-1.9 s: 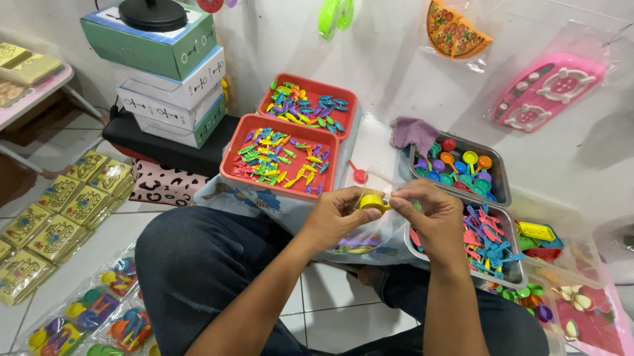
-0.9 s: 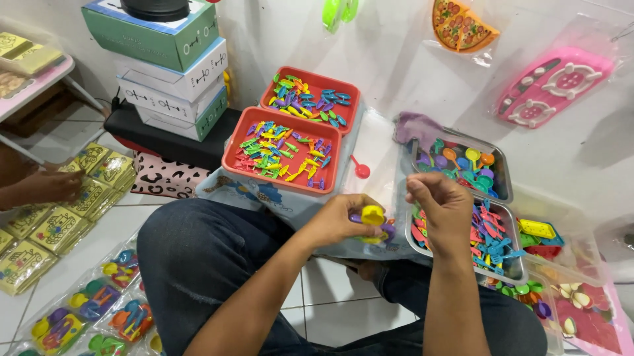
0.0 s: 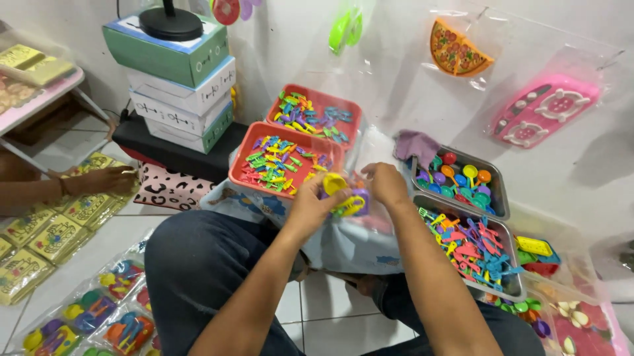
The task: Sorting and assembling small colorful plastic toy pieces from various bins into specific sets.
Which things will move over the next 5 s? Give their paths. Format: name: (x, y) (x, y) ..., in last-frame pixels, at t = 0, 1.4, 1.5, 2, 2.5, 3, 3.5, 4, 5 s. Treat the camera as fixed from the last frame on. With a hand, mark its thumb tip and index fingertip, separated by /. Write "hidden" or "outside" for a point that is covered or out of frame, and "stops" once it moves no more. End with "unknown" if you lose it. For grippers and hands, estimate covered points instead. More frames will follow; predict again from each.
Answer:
clear plastic bag with toy kitchen pieces: (347, 193) (366, 215) (368, 219) (382, 237) (379, 234) (375, 229) (382, 213) (379, 203) (386, 200)
small red toy pan: (359, 182) (455, 180) (471, 192) (486, 198) (410, 226) (400, 210) (388, 210) (387, 217) (399, 205)
left hand: (351, 197)/(346, 179) (370, 227)/(368, 209) (370, 233)/(373, 221) (381, 257)/(383, 243) (382, 252)/(385, 235) (379, 239)/(378, 224) (377, 227)/(374, 215) (366, 196)/(375, 184) (374, 179)/(371, 172)
right hand: (363, 183)/(364, 173) (468, 165)/(459, 158) (488, 188)/(495, 178) (495, 203)/(512, 199) (526, 199)/(524, 178) (411, 205)/(402, 189) (409, 196)/(406, 189) (395, 209)/(393, 202) (424, 189)/(431, 175)

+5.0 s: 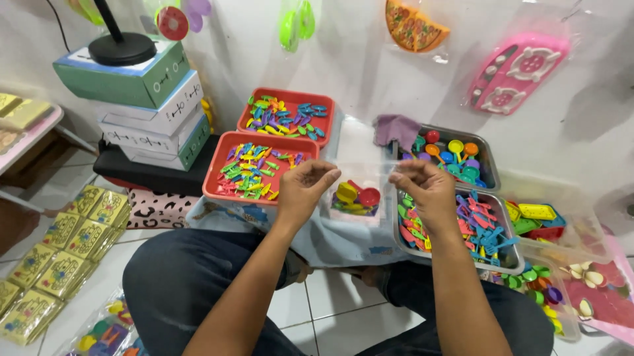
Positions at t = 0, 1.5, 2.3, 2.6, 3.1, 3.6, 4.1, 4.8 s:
clear plastic bag with toy kitchen pieces: (357, 193) (357, 184) (357, 169) (355, 167) (365, 175) (348, 198) (337, 217) (355, 174)
small red toy pan: (369, 196) (368, 176) (367, 160) (364, 154) (375, 166) (354, 187) (334, 209) (367, 167)
left hand: (339, 174)/(335, 167) (358, 204)/(352, 186) (358, 206)/(349, 176) (356, 204)/(344, 174) (355, 210)/(346, 185) (326, 176)/(329, 169) (332, 181)/(332, 174) (344, 203)/(322, 141)
right hand: (393, 176)/(399, 160) (454, 157)/(408, 143) (370, 197)/(369, 185) (447, 159)/(383, 161) (365, 208)/(368, 183) (359, 227)/(356, 204) (355, 243)/(348, 224) (357, 208)/(363, 185)

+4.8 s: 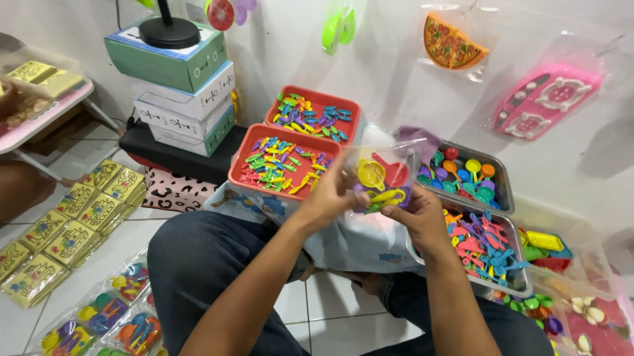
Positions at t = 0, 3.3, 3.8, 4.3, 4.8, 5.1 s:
clear plastic bag with toy kitchen pieces: (382, 180) outside outside hidden hidden hidden
small red toy pan: (395, 174) outside hidden hidden hidden hidden
left hand: (372, 206)/(355, 144) outside (107, 352)/outside (231, 60)/(208, 18) (381, 57)/(381, 28) (250, 110)/(265, 101)

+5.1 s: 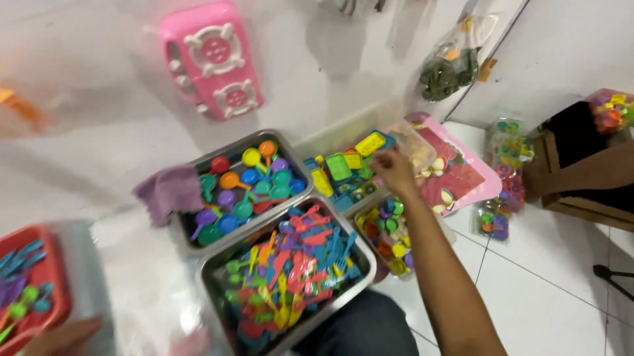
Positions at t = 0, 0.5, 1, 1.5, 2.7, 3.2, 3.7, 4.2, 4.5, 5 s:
green toy stove: (339, 167) (350, 198) (424, 195) outside outside outside outside outside outside outside
purple cloth: (170, 193) (170, 193) (170, 193) (230, 233) outside outside outside outside outside outside
left hand: (84, 342)/(97, 316) outside/(78, 340) (237, 333)/(243, 282) (193, 318)/(188, 319) outside/(154, 323) outside outside outside outside outside
right hand: (369, 164)/(372, 155) (345, 200)/(354, 194) (452, 174)/(449, 175) (250, 235)/(252, 226) outside outside outside outside outside outside

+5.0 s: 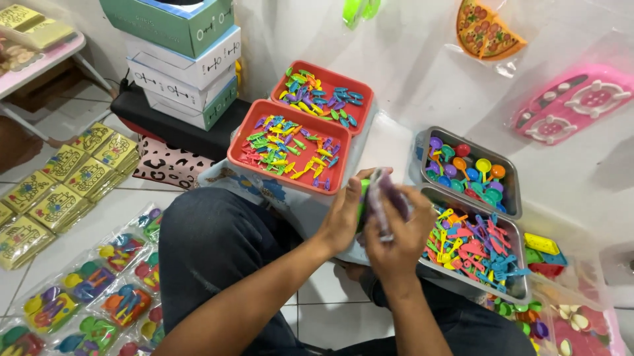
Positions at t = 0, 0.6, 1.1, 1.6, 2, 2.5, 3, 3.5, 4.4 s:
green toy stove: (365, 200) (364, 190) (362, 195) (351, 183) (345, 186) (360, 199) (345, 187) (362, 180) (361, 200)
purple cloth: (387, 202) (383, 200) (374, 210) (362, 215) (365, 214) (374, 209) (361, 215) (365, 203) (384, 207)
left hand: (349, 177)/(386, 170) (354, 177)/(390, 171) (336, 167)/(378, 162) (319, 156)/(362, 150) (305, 155)/(355, 145) (334, 161)/(382, 159) (312, 150)/(360, 149) (334, 169)/(379, 163) (382, 196)/(373, 217)
right hand: (372, 214)/(376, 195) (370, 215)/(376, 194) (365, 213)/(366, 206) (351, 222)/(348, 214) (358, 217)/(359, 210) (371, 212)/(368, 203) (356, 222)/(353, 212) (350, 229)/(357, 192) (379, 212)/(380, 199)

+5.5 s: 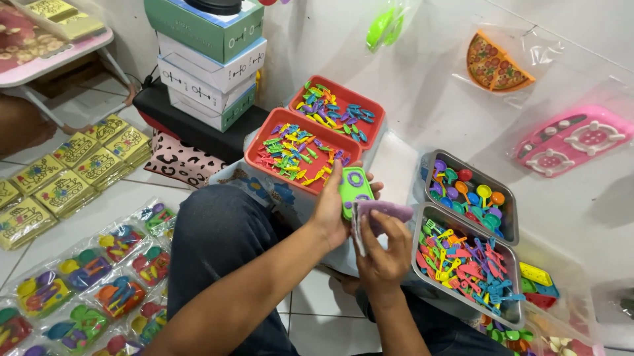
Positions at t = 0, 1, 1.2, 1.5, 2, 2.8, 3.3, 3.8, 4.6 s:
green toy stove: (356, 191) (386, 212) (387, 215) (381, 214) (383, 210) (378, 213) (379, 220) (382, 202) (393, 208)
purple cloth: (376, 217) (446, 216) (408, 213) (404, 209) (402, 210) (390, 220) (400, 211) (387, 220) (393, 224)
left hand: (334, 162)/(360, 164) (386, 200)/(393, 190) (379, 184)/(395, 189) (376, 194)/(391, 196) (379, 194)/(395, 187) (381, 198)/(391, 203) (382, 194)/(392, 196) (372, 192)/(384, 193) (380, 202)/(394, 197)
right hand: (358, 230)/(360, 218) (455, 208)/(447, 214) (400, 220)/(409, 213) (385, 218)/(390, 204) (385, 221)/(384, 213) (395, 219)/(395, 209) (397, 217)/(395, 206) (381, 225)/(378, 213) (382, 231)/(387, 213)

